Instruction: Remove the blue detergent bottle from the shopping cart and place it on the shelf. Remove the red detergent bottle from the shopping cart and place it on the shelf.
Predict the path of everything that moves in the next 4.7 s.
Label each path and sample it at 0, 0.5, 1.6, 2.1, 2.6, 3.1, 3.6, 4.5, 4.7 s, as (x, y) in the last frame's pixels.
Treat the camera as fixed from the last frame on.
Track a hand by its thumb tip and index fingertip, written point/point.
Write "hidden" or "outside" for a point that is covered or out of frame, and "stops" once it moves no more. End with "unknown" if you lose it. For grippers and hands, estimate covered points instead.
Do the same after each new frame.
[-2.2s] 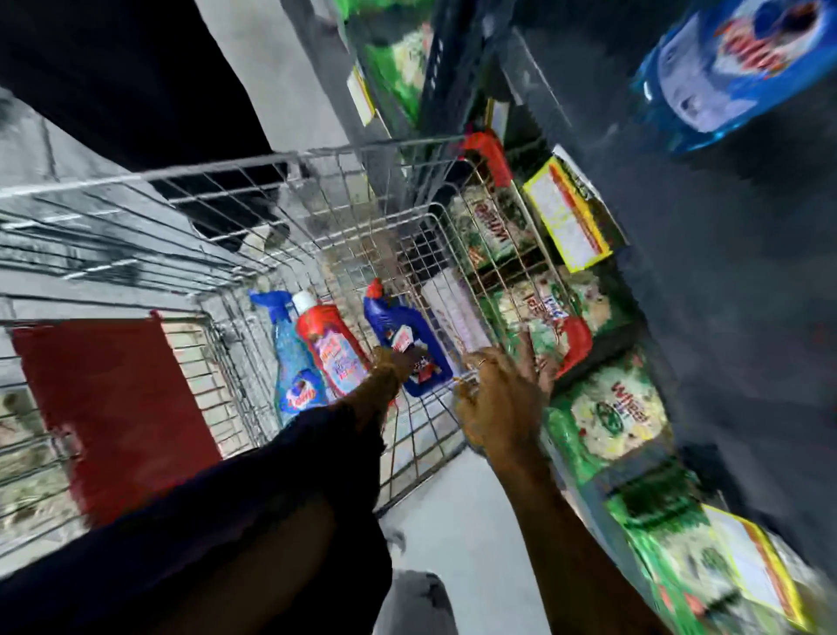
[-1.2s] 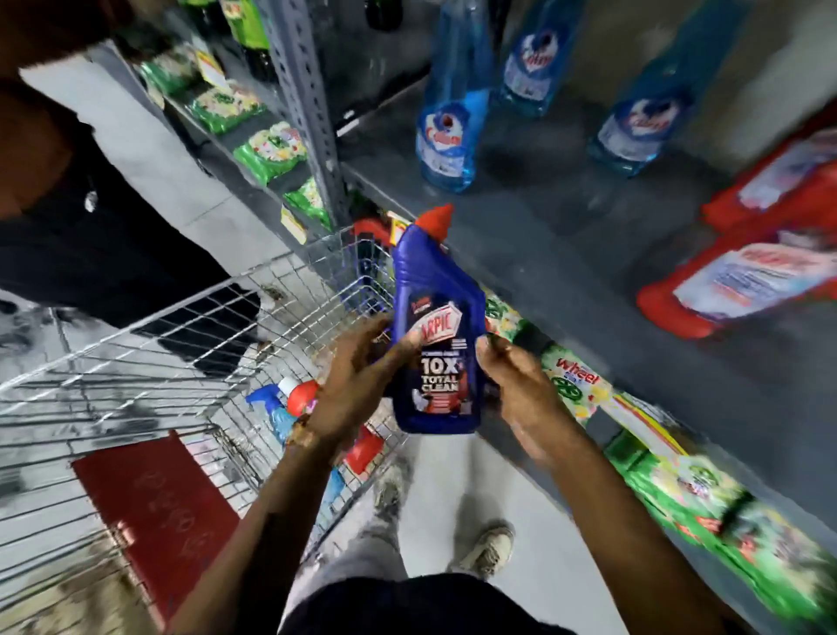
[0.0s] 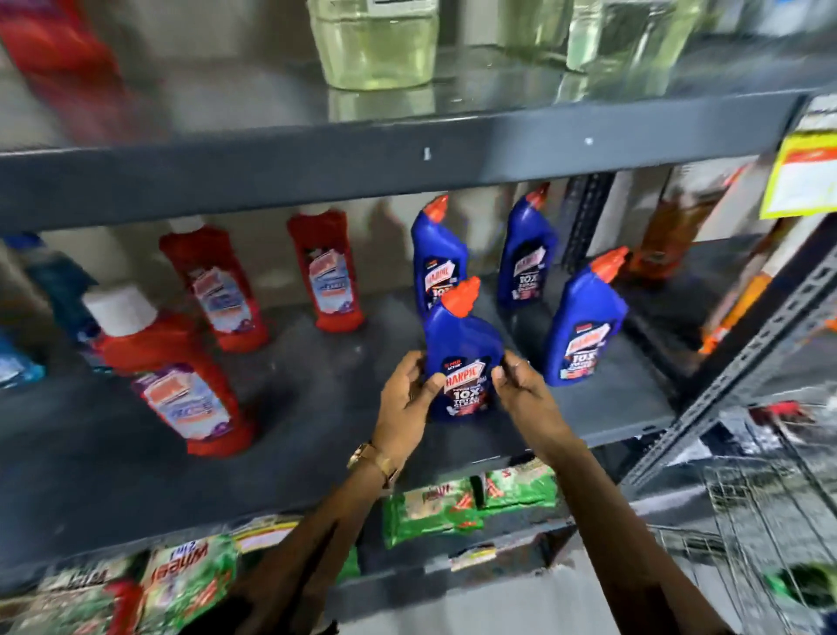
blue Harpic detergent bottle: (462, 357) (482, 353) stops
red Harpic detergent bottle: hidden hidden outside outside outside outside (285, 414) (340, 343) (340, 343)
left hand: (443, 376)/(445, 363) (436, 392)/(427, 356) outside outside outside outside (251, 456)/(253, 413) (308, 403)/(299, 375) (244, 464)/(242, 436)
right hand: (489, 373)/(483, 351) (504, 380)/(511, 358) outside outside outside outside (314, 454)/(307, 426) (370, 387)/(382, 363) (302, 440)/(294, 420)

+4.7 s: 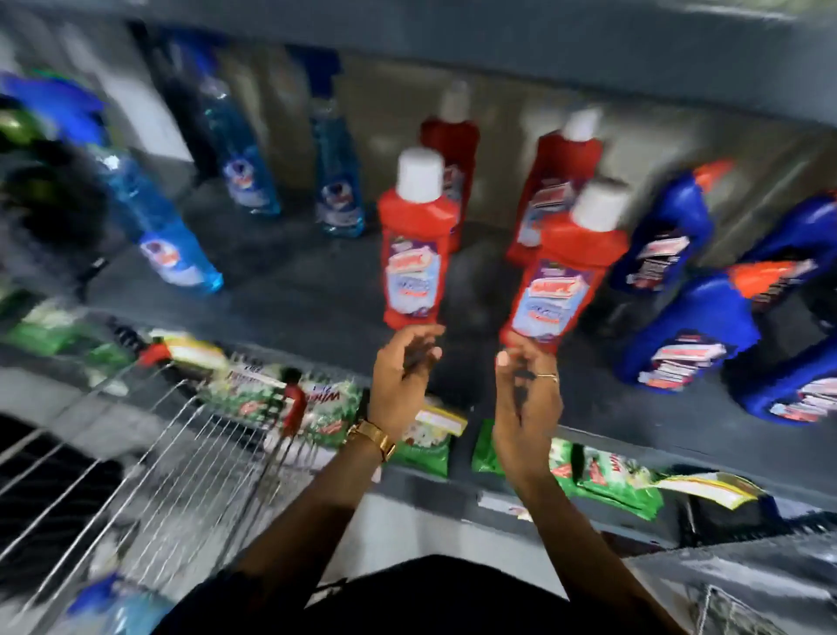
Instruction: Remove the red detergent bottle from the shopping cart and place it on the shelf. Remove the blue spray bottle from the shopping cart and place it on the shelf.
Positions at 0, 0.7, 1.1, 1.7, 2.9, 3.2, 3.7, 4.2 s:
blue Colin spray bottle: (131, 609) outside outside (119, 594) (291, 307) (295, 246) (293, 237) (290, 241)
left hand: (435, 353)/(442, 329) outside outside (143, 618)/(139, 630) (261, 350)/(271, 328) (265, 287)/(263, 265) (302, 298)/(264, 264) (329, 307)/(260, 262)
right hand: (506, 355)/(506, 335) (171, 544)/(189, 547) (178, 553)/(193, 549) (169, 544)/(177, 541) (324, 354)/(317, 337) (315, 293)/(321, 272) (325, 301)/(337, 279) (373, 349)/(364, 341)

